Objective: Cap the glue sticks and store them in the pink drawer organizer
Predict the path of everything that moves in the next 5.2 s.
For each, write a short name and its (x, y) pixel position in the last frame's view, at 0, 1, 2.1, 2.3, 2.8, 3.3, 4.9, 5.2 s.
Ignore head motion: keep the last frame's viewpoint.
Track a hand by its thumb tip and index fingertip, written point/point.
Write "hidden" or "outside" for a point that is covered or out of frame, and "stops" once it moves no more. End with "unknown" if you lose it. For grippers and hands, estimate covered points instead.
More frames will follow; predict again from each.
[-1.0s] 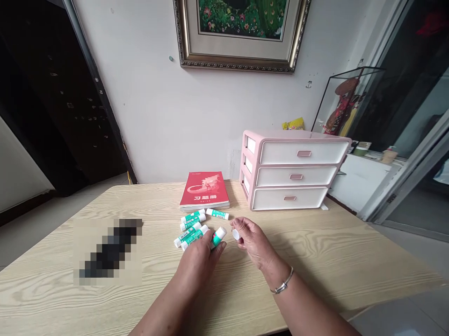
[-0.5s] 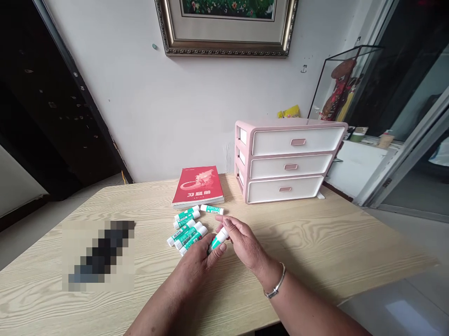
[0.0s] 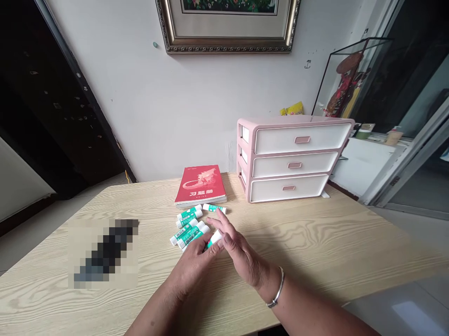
green and white glue stick: (213, 240) (218, 233) (215, 224) stops
white glue stick cap: (217, 235) (220, 231) (221, 227) (224, 226) stops
bunch of three green and white glue sticks: (189, 234) (189, 234) (199, 230) (195, 233) stops
white drawer with pink handle: (288, 188) (288, 188) (288, 188) (288, 188) (288, 188) (287, 188) (302, 206) (302, 206)
left hand: (224, 238)/(219, 250) (219, 234)/(222, 234) (206, 237)/(189, 216) (195, 230)/(182, 212) (184, 224)/(183, 216) (179, 220)/(178, 217) (179, 220)/(180, 220) (178, 220)/(179, 221)
right hand: (226, 233)/(218, 208) (212, 234)/(213, 230) (222, 233)/(211, 213) (217, 226)/(219, 205) (253, 204)/(254, 201) (285, 184)/(283, 190) (259, 221)/(263, 218) (220, 227)/(210, 213)

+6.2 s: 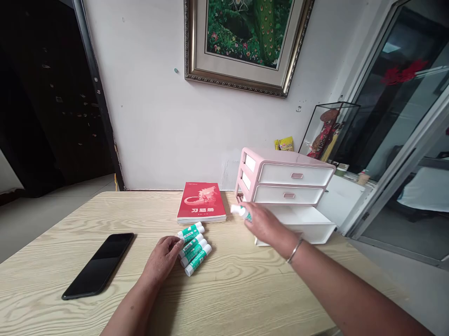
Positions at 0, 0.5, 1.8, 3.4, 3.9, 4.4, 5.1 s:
green and white glue stick: (242, 212) (277, 212) hidden hidden hidden hidden hidden
bunch of three green and white glue sticks: (194, 253) (194, 253) (191, 260) hidden (277, 211) stops
pair of green and white glue sticks: (191, 231) (191, 231) (191, 231) (191, 231) (191, 231) (186, 238) (259, 211)
right hand: (249, 218)/(240, 205) (284, 221)/(278, 218) (199, 272)/(187, 254) unknown

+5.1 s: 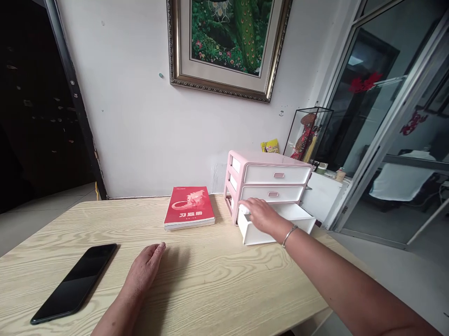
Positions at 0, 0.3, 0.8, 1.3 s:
pair of green and white glue sticks: (246, 211) (257, 212) (263, 213) (263, 213)
white drawer with pink handle: (279, 231) (279, 231) (279, 231) (275, 222)
right hand: (254, 214)/(240, 205) (261, 218)/(252, 210) (274, 232)/(282, 219) (260, 225)/(277, 218)

